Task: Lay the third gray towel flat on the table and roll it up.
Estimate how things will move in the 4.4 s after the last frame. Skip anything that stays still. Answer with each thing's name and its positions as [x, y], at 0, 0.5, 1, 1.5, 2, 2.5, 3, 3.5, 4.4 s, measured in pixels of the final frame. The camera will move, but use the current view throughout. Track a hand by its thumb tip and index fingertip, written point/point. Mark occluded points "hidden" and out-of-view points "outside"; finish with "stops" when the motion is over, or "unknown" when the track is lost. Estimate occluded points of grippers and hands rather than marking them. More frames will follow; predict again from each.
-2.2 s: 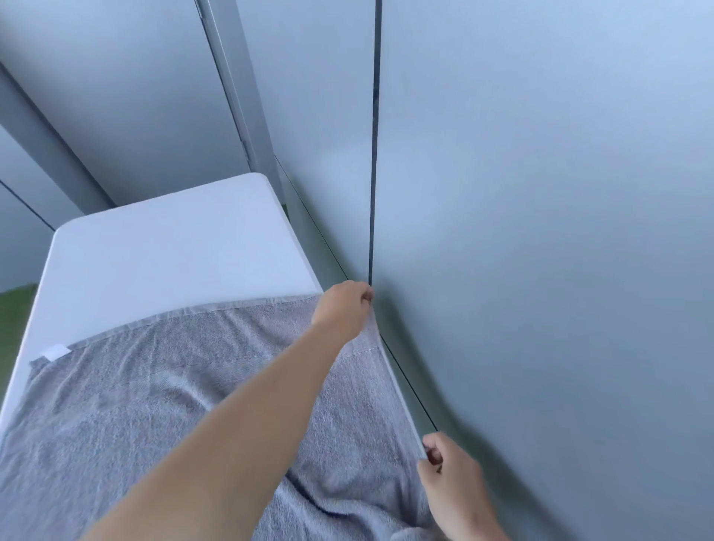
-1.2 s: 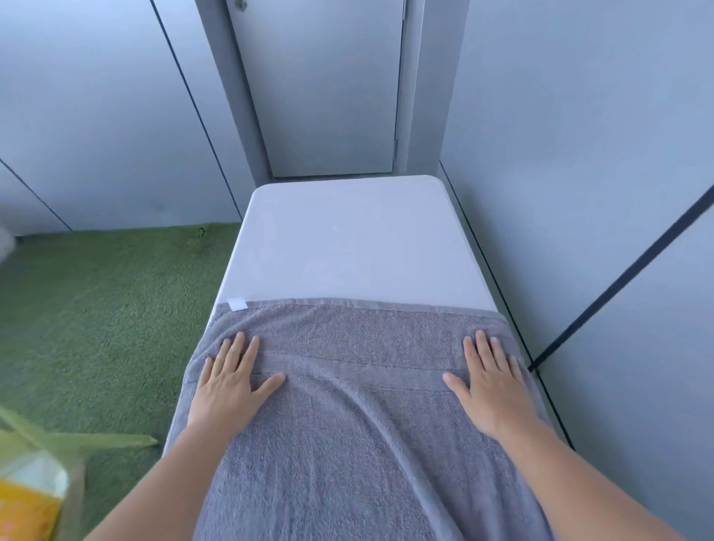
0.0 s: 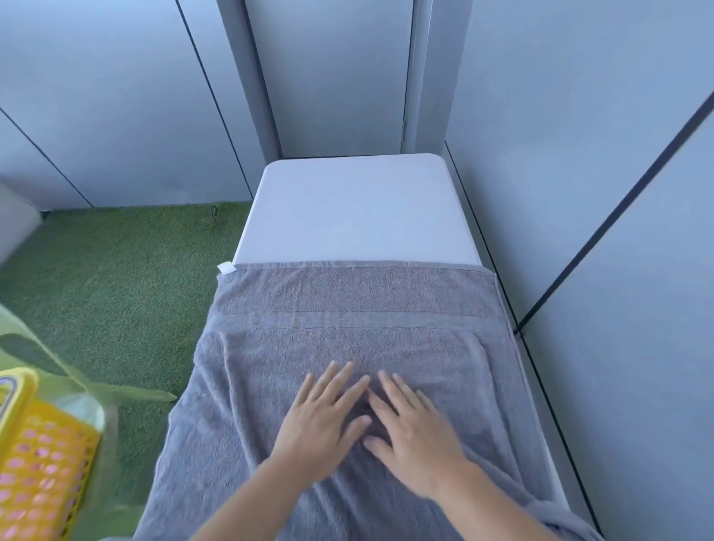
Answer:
gray towel: [357, 396] [350, 463] [328, 524] [323, 507] [341, 511] [339, 475] [338, 489] [336, 517] [345, 528]
left hand: [366, 415]/[364, 375] outside outside outside outside outside outside outside outside
right hand: [368, 436]/[371, 390] outside outside outside outside outside outside outside outside

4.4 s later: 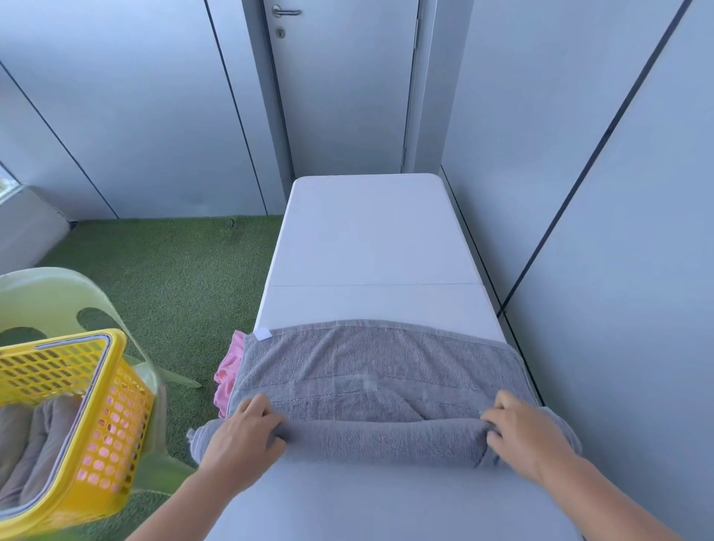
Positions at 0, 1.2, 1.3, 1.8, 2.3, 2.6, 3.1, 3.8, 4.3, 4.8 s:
gray towel: [379, 411] [381, 404] [379, 412] [382, 403] [385, 398] [389, 390] [390, 393] [381, 339] [389, 384] [398, 397]
left hand: [274, 441]/[274, 440] [280, 442]/[287, 416] [281, 445]/[279, 432] [291, 446]/[291, 406] [278, 392]/[278, 376] [323, 415]/[319, 374] [322, 423]/[329, 385] [332, 376]/[311, 361] [374, 360]/[383, 401] [391, 431]/[384, 350]
right hand: [491, 432]/[500, 437] [495, 465]/[481, 433] [486, 443]/[486, 431] [496, 459]/[478, 412] [486, 389]/[479, 385] [449, 424]/[452, 382] [450, 414]/[432, 380] [432, 376]/[451, 376] [373, 423]/[415, 360] [416, 421]/[394, 357]

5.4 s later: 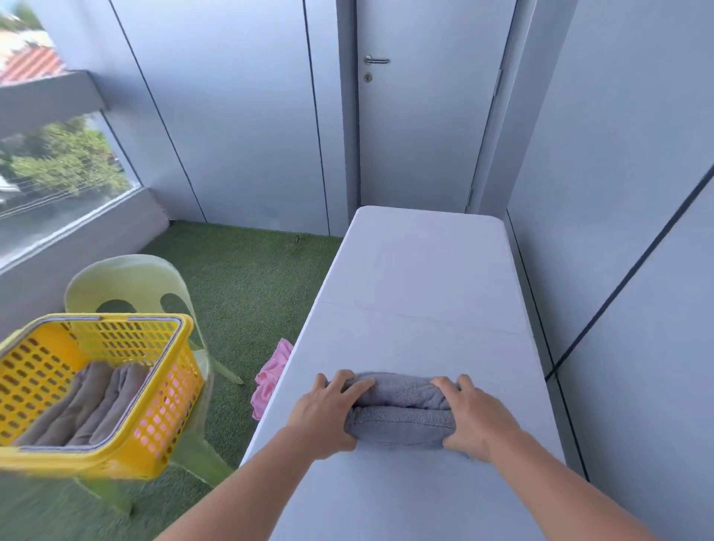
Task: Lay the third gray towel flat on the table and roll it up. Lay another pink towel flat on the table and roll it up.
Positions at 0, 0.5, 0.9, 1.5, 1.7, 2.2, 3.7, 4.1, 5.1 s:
gray towel: [399, 411] [195, 393] outside [38, 368] [66, 360] [103, 369] [124, 371] stops
left hand: [351, 443]/[373, 379] [149, 443]/[154, 368] outside outside/[15, 343] [22, 380]/[48, 338] [63, 381]/[90, 345] outside outside [106, 183]/[120, 178]
right hand: [446, 440]/[433, 382] [244, 406]/[235, 354] outside [60, 383]/[78, 340] [83, 372]/[99, 336] [115, 382]/[134, 347] outside outside [115, 202]/[144, 204]

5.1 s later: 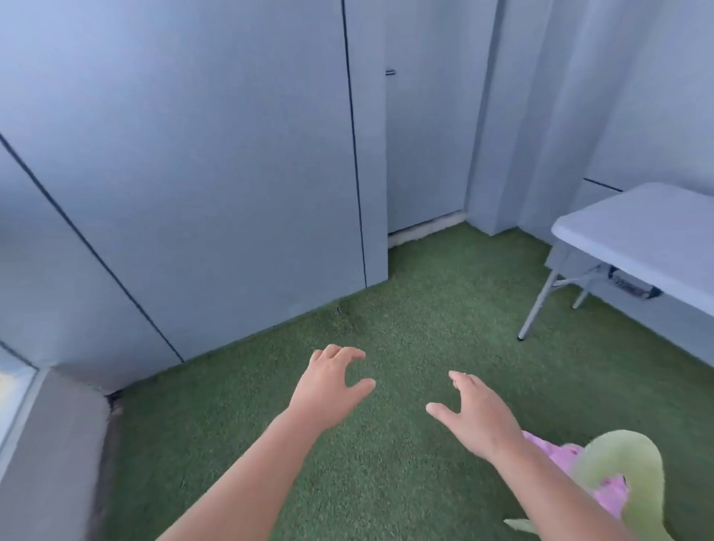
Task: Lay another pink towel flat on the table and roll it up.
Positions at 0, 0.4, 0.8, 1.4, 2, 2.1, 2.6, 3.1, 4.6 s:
pink towel: [569, 460] [569, 460] [569, 460] [569, 460] [569, 460] [569, 460] [576, 473] [594, 450] [311, 506]
left hand: [373, 378]/[364, 352] [464, 293]/[466, 279] [578, 293]/[587, 285] [642, 306]/[665, 313] [660, 404]/[679, 416] [653, 423]/[672, 436] [607, 479]/[645, 504] [619, 456]/[627, 463] [320, 534]/outside
right hand: [429, 401]/[453, 369] [512, 336]/[547, 331] [618, 336]/[664, 354] [643, 350]/[687, 391] [641, 408]/[664, 449] [633, 425]/[656, 464] [581, 461]/[599, 513] [613, 456]/[621, 470] [267, 535]/outside

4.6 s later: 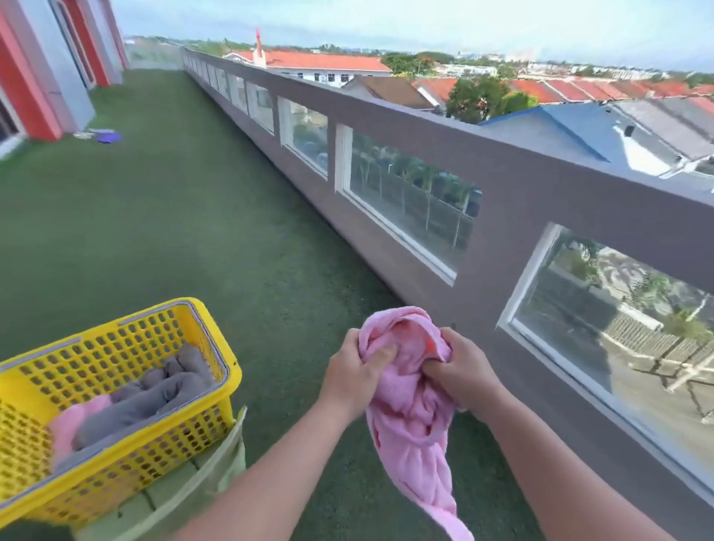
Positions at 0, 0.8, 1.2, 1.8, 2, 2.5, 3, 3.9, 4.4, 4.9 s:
pink towel: [408, 396] [297, 226] [238, 199] [95, 181] [42, 181] outside outside outside outside outside
left hand: [394, 347]/[380, 350] [289, 198]/[279, 204] [217, 178]/[206, 186] [73, 167]/[57, 169] [15, 167]/outside outside outside outside outside outside
right hand: [427, 363]/[426, 352] [304, 206]/[304, 205] [232, 185]/[228, 185] [90, 170]/[81, 167] [29, 168]/[20, 165] outside outside outside outside outside

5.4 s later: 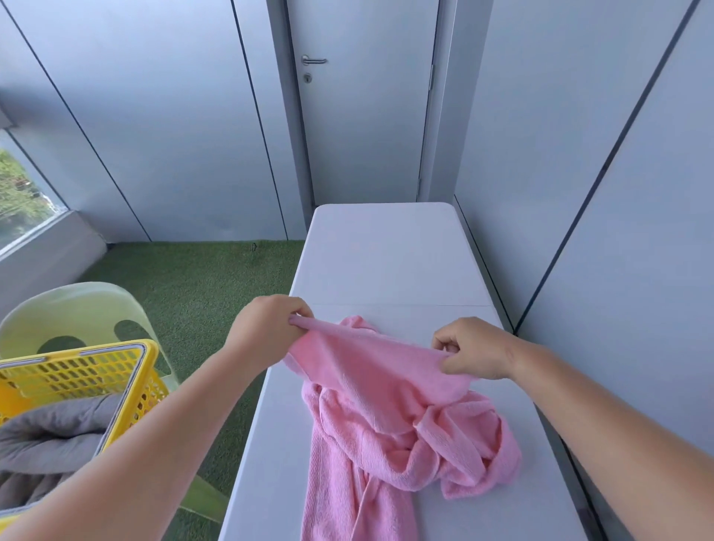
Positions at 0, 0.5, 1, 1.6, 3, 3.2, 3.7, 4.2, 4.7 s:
pink towel: [390, 424] [403, 426] [421, 407] [415, 402] [387, 420] [399, 415] [411, 371] [416, 406] [403, 434]
left hand: [293, 323]/[310, 326] [399, 306]/[408, 278] [412, 309]/[404, 318] [342, 354]/[331, 357] [362, 412]/[358, 413] [388, 383]/[390, 382] [354, 351]/[348, 378] [317, 360]/[320, 374] [376, 436]/[393, 420]
right hand: [450, 364]/[453, 364] [396, 330]/[404, 320] [486, 312]/[492, 295] [527, 269]/[521, 274] [426, 436]/[430, 408] [427, 429]/[427, 414] [468, 388]/[465, 395] [476, 367]/[479, 382] [433, 447]/[418, 442]

